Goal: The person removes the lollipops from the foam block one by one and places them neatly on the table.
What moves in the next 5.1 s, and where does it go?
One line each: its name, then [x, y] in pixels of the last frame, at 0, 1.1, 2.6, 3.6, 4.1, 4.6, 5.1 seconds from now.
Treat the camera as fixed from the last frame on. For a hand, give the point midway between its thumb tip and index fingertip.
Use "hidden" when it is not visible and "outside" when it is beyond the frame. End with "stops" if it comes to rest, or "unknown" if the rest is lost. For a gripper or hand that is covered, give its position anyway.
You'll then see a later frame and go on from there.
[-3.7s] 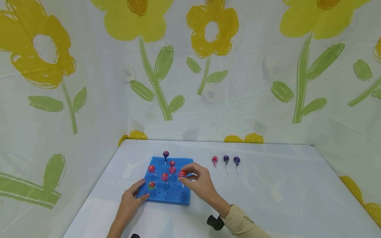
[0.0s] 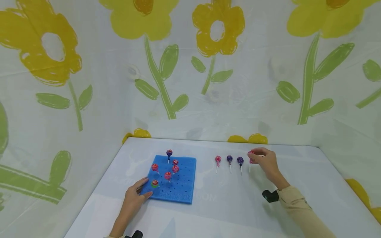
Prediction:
right hand: [249, 152] [250, 161] [240, 154] [207, 157] [195, 163] [183, 167] [174, 172]

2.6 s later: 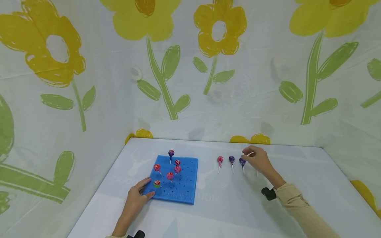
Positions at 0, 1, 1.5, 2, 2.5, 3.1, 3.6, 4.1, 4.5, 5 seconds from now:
pink lollipop: [177, 169] [177, 169] [177, 169] [177, 169] [178, 170] [176, 168] [177, 165] [180, 161] [188, 157] [197, 155]
right hand: [242, 155] [209, 158] [197, 163] [185, 167] [176, 172] [174, 169] [174, 165] [179, 161] [186, 157] [195, 156]

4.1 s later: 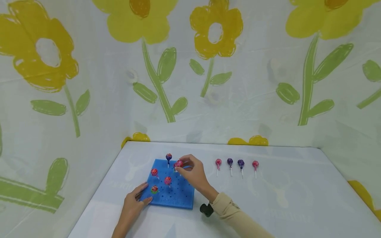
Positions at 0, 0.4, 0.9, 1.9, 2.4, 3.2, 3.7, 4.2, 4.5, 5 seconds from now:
pink lollipop: [178, 165] [186, 160] [195, 159] [218, 157] [232, 157] [251, 159] [257, 160] [263, 159] stops
right hand: [176, 165] [184, 161] [193, 159] [215, 157] [229, 157] [250, 158] [257, 159] [262, 158] stops

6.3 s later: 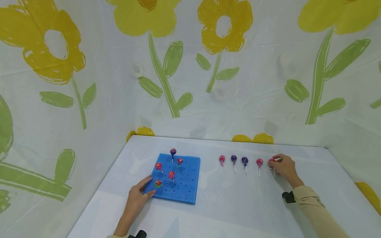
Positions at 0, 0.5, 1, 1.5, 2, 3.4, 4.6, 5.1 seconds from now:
right hand: [272, 162] [272, 160] [265, 158] [250, 160] [234, 164] [192, 171] [169, 175] [168, 176]

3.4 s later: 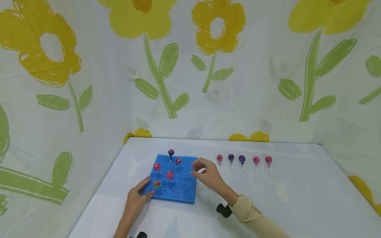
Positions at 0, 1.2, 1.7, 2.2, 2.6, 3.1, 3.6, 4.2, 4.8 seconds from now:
pink lollipop: [170, 175] [170, 175] [170, 175] [172, 172] [177, 166] [186, 165] [196, 165] [208, 166] [214, 169]
right hand: [190, 170] [167, 175] [166, 176] [167, 173] [174, 166] [183, 165] [193, 165] [205, 165] [212, 169]

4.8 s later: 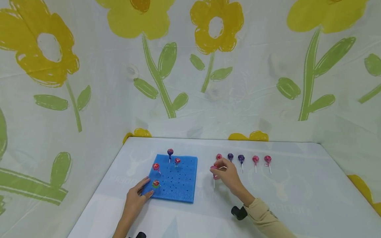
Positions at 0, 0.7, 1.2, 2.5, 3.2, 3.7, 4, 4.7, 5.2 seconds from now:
pink lollipop: [213, 169] [220, 176] stops
right hand: [211, 168] [217, 172] [216, 174] [215, 168] [201, 163] [189, 161] [181, 161] [173, 163] [171, 162]

